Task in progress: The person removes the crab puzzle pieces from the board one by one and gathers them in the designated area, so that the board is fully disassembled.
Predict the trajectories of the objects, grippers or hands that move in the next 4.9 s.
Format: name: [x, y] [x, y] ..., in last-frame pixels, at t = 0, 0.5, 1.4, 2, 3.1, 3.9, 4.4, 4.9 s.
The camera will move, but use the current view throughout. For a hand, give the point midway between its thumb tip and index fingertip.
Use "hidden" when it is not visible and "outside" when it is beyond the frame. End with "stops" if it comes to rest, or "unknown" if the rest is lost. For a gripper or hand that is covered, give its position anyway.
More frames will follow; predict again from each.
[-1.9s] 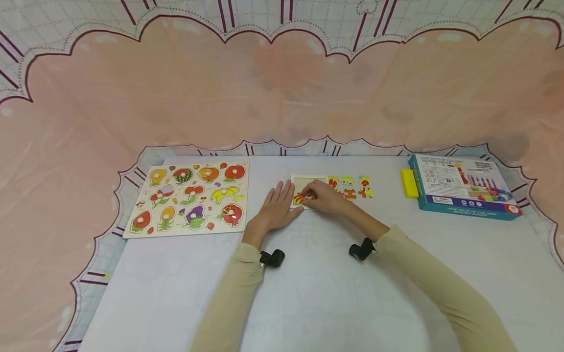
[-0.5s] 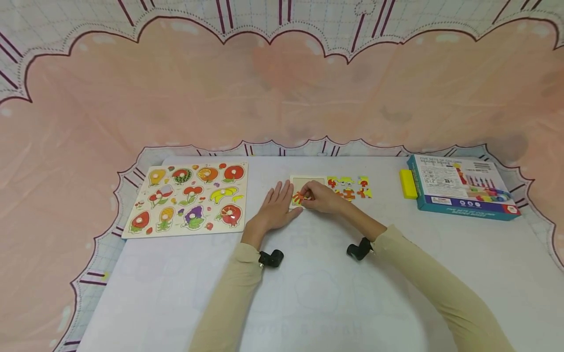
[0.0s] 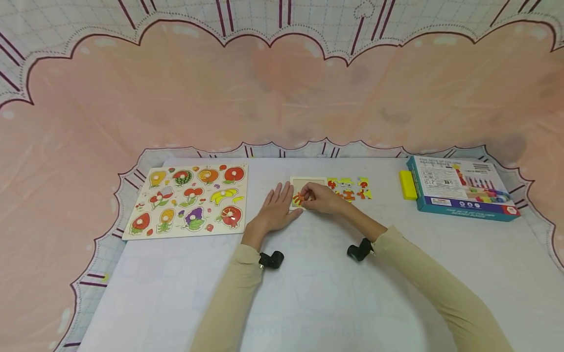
yellow puzzle piece with red crab legs: [299, 199] [299, 199] [315, 192] [338, 207] [336, 209] stops
right hand: [296, 201] [296, 198] [313, 190] [334, 204] [332, 207] [305, 195] [302, 197] [304, 202]

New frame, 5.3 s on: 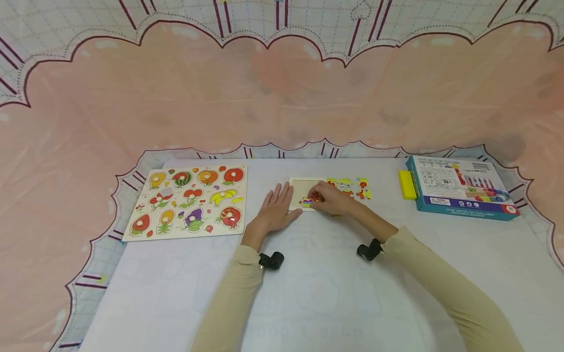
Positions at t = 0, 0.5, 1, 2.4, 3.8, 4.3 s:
yellow puzzle piece with purple patch: [307, 201] [307, 202] [307, 203] [353, 209] [350, 209] hidden
right hand: [303, 202] [304, 202] [304, 202] [349, 205] [341, 204] [317, 198]

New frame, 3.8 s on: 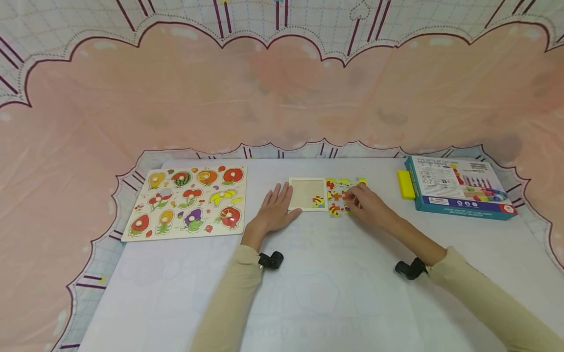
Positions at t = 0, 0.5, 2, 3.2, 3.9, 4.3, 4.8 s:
yellow puzzle piece with red stripes: [318, 201] [318, 201] [319, 201] [321, 199] [373, 208] [370, 209] [366, 208]
right hand: [340, 203] [317, 198] [309, 204] [312, 198] [365, 202] [360, 206] [360, 207]

